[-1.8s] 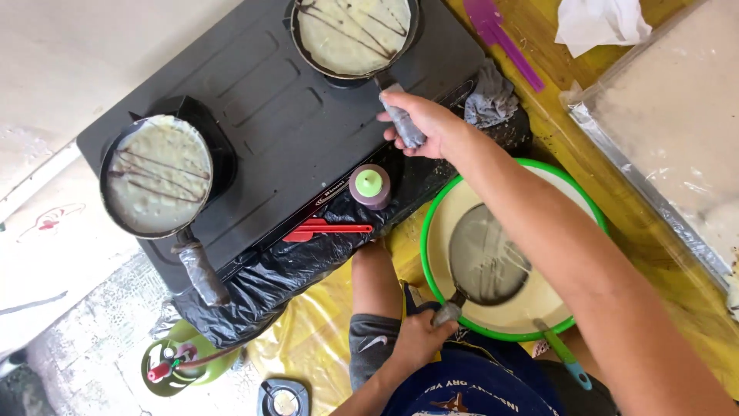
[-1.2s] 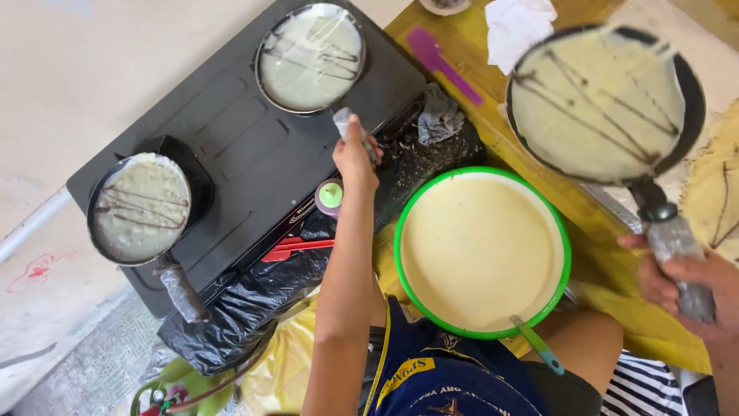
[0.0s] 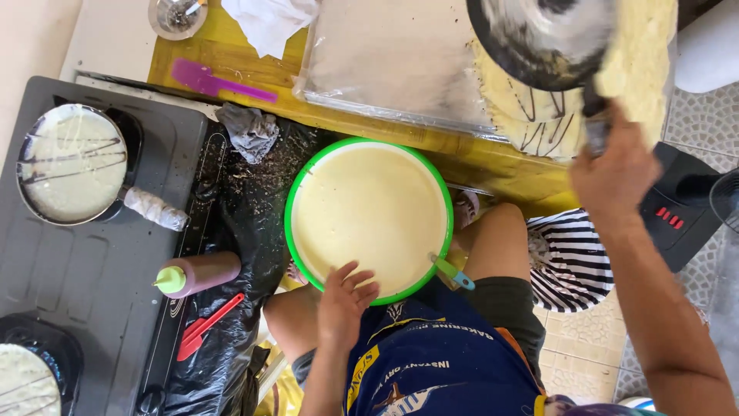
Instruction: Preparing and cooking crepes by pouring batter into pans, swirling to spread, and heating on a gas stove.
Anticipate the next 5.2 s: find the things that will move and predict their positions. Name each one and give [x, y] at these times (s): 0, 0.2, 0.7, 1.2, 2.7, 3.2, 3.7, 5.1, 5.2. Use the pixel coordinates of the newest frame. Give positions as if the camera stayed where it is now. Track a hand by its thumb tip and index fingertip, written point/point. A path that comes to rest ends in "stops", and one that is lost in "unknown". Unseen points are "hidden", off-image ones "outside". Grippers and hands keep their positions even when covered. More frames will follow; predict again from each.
black crepe pan with wrapped handle: [543, 25] [352, 91] [131, 365] [187, 352] outside [310, 284] [314, 261] [281, 236] [274, 225]
chocolate squeeze bottle with green cap: [201, 274] [201, 274] [217, 266] [237, 257] [199, 273] stops
ladle with green handle: [446, 268] [446, 268] [446, 268] [446, 268] hidden [447, 253] [447, 201] [363, 262] [373, 269]
left hand: [332, 270]/[357, 264] [401, 274]/[389, 236] outside [281, 410]/[288, 414] outside [335, 350]/[325, 364] [324, 328]/[311, 342] [343, 314]/[348, 313] [337, 307]/[343, 312]
right hand: [591, 150]/[615, 101] [444, 238]/[437, 232] [250, 292]/[235, 250] [240, 288]/[227, 221] [207, 303]/[192, 249] [464, 252]/[464, 245] [509, 209]/[508, 197] [458, 276]/[437, 263] [476, 294]/[452, 278]

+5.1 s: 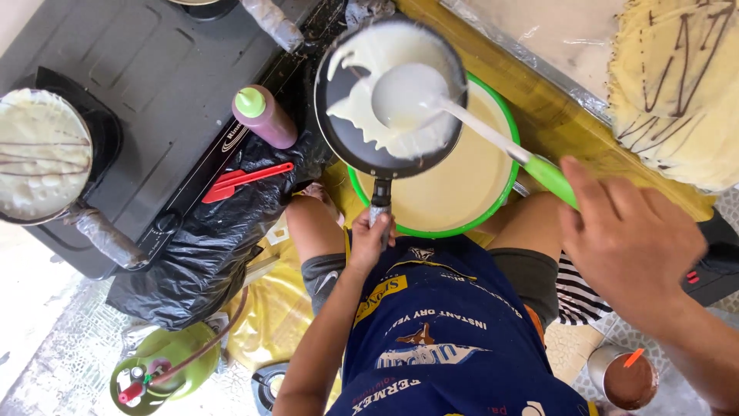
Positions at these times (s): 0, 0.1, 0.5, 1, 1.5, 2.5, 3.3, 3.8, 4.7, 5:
black crepe pan with wrapped handle: [390, 98] [396, 79] [446, 137] [471, 151] [490, 125] [481, 78] [475, 119] [444, 130] [387, 68] [161, 43]
black crepe pan with wrapped handle: [35, 155] [35, 155] [35, 155] [35, 155] [35, 155] [35, 155] [35, 155] [35, 155] outside outside
ladle with green handle: [491, 136] [498, 146] [504, 145] [533, 142] [550, 115] [563, 168] [499, 199] [487, 217] [499, 225] [499, 225]
left hand: [388, 216]/[390, 220] [388, 206]/[388, 216] [399, 186]/[396, 210] [411, 232]/[407, 236] [444, 243]/[438, 245] [427, 188]/[412, 201] [396, 192]/[376, 195] [371, 200]/[371, 209] [267, 183]/[276, 192] [180, 190]/[199, 199]
right hand: [577, 185]/[567, 163] [594, 203]/[579, 179] [560, 203]/[565, 162] [582, 202]/[588, 166] [620, 188]/[617, 138] [621, 225]/[638, 208] [527, 212]/[530, 215] [486, 227]/[501, 227] [55, 222]/[83, 224] outside

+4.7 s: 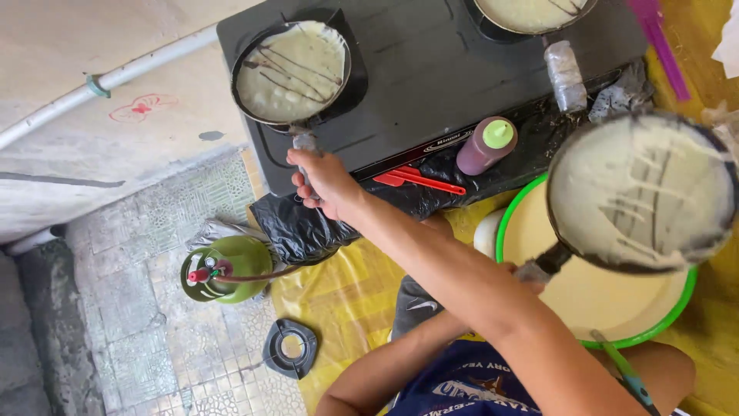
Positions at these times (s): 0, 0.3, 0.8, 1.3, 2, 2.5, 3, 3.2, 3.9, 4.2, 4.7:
black crepe pan with wrapped handle: [642, 192] [458, 65] [297, 84] [307, 92] stops
black crepe pan with wrapped handle: [291, 73] [276, 43] [633, 205] outside outside outside [344, 182] [368, 197] [582, 287] [592, 286] [338, 180]
chocolate squeeze bottle with green cap: [486, 146] [486, 146] [486, 146] [486, 146] [486, 146] [486, 146] [486, 146] [483, 149] [652, 372] [692, 385] [505, 163]
left hand: [448, 213]/[443, 221] [390, 184]/[393, 196] [300, 162]/[320, 172] [374, 246]/[386, 267] [437, 266]/[440, 283] [632, 369]/[639, 318] [382, 323]/[377, 318] [379, 317]/[379, 326] [516, 353]/[491, 359] [524, 354]/[496, 359] [381, 316]/[381, 317]
right hand: [286, 152]/[292, 159] [370, 169]/[347, 147] [679, 385]/[626, 331] outside outside [724, 368]/[697, 367] [466, 208]/[519, 171] [452, 163]/[502, 134] [615, 368]/[641, 333] [642, 384]/[670, 348] [479, 184]/[522, 144]

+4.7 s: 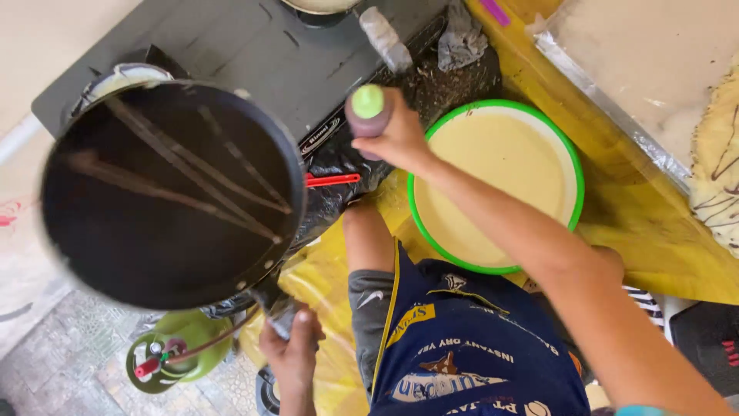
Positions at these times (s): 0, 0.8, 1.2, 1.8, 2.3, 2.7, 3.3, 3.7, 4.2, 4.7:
black crepe pan with wrapped handle: [173, 194] [464, 191] [467, 170] [497, 153] [480, 153] [531, 140] [564, 194] [566, 190] [560, 179] [523, 189]
chocolate squeeze bottle with green cap: [368, 118] [351, 127] stops
ladle with green handle: [550, 256] [553, 239] [627, 223] [587, 202] [608, 181] [594, 208] [614, 197] [629, 191] [571, 241] [545, 256]
left hand: [302, 311]/[307, 312] [428, 269]/[413, 291] [420, 244]/[395, 261] [450, 209]/[442, 233] [441, 238]/[449, 258] [485, 221]/[487, 247] [496, 255]/[479, 272] [494, 255]/[479, 272] [457, 237]/[434, 242] [442, 237]/[421, 248]
right hand: [353, 147]/[376, 94] [563, 246]/[561, 250] [668, 260]/[665, 250] [627, 254]/[628, 220] [655, 235]/[647, 205] [639, 276]/[644, 239] [644, 264]/[646, 231] [657, 263]/[668, 234] [598, 273]/[596, 273] [547, 276]/[559, 279]

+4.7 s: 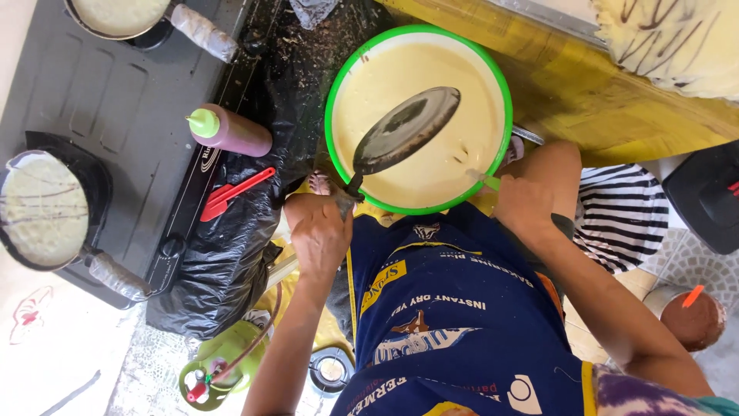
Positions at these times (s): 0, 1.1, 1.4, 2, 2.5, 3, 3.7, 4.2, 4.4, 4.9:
black crepe pan with wrapped handle: [120, 12] [120, 12] outside outside outside outside outside [287, 47] outside outside
black crepe pan with wrapped handle: [406, 129] [378, 128] [358, 96] outside outside stops
ladle with green handle: [485, 179] [491, 194] stops
left hand: [351, 205]/[333, 224] [368, 204]/[357, 214] [357, 178]/[366, 199] [193, 31]/[225, 41] [340, 155]/[393, 162] [366, 189]/[393, 194] [401, 195]/[419, 205] [417, 193]/[410, 173] [384, 160]/[373, 157] outside
right hand: [496, 197]/[509, 196] [200, 21]/[230, 4] [180, 13]/[189, 30] [589, 131]/[557, 132] [686, 134]/[710, 115] outside outside [416, 157]/[378, 198] [513, 65]/[504, 71] outside

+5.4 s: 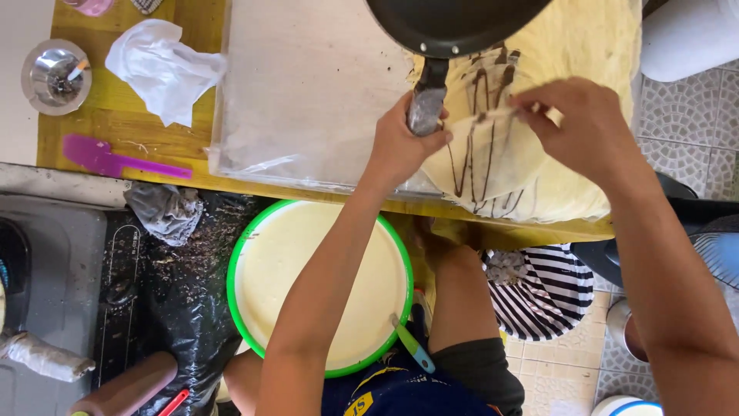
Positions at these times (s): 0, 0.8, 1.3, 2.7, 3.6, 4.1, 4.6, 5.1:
black crepe pan with wrapped handle: [457, 14] [471, 7] [275, 167] outside [279, 388] [232, 387] outside outside
chocolate squeeze bottle with green cap: [127, 389] [127, 389] [127, 389] [127, 389] [312, 379] [321, 361] [143, 355] [151, 340]
left hand: [454, 133]/[440, 105] [450, 115]/[435, 106] [378, 317]/[366, 294] outside outside outside outside outside
right hand: [520, 113]/[508, 101] [612, 84]/[607, 63] [527, 139]/[542, 147] [198, 401]/[164, 340] outside/[300, 366] [285, 404]/[281, 328] outside/[102, 361] [201, 405]/[199, 404]

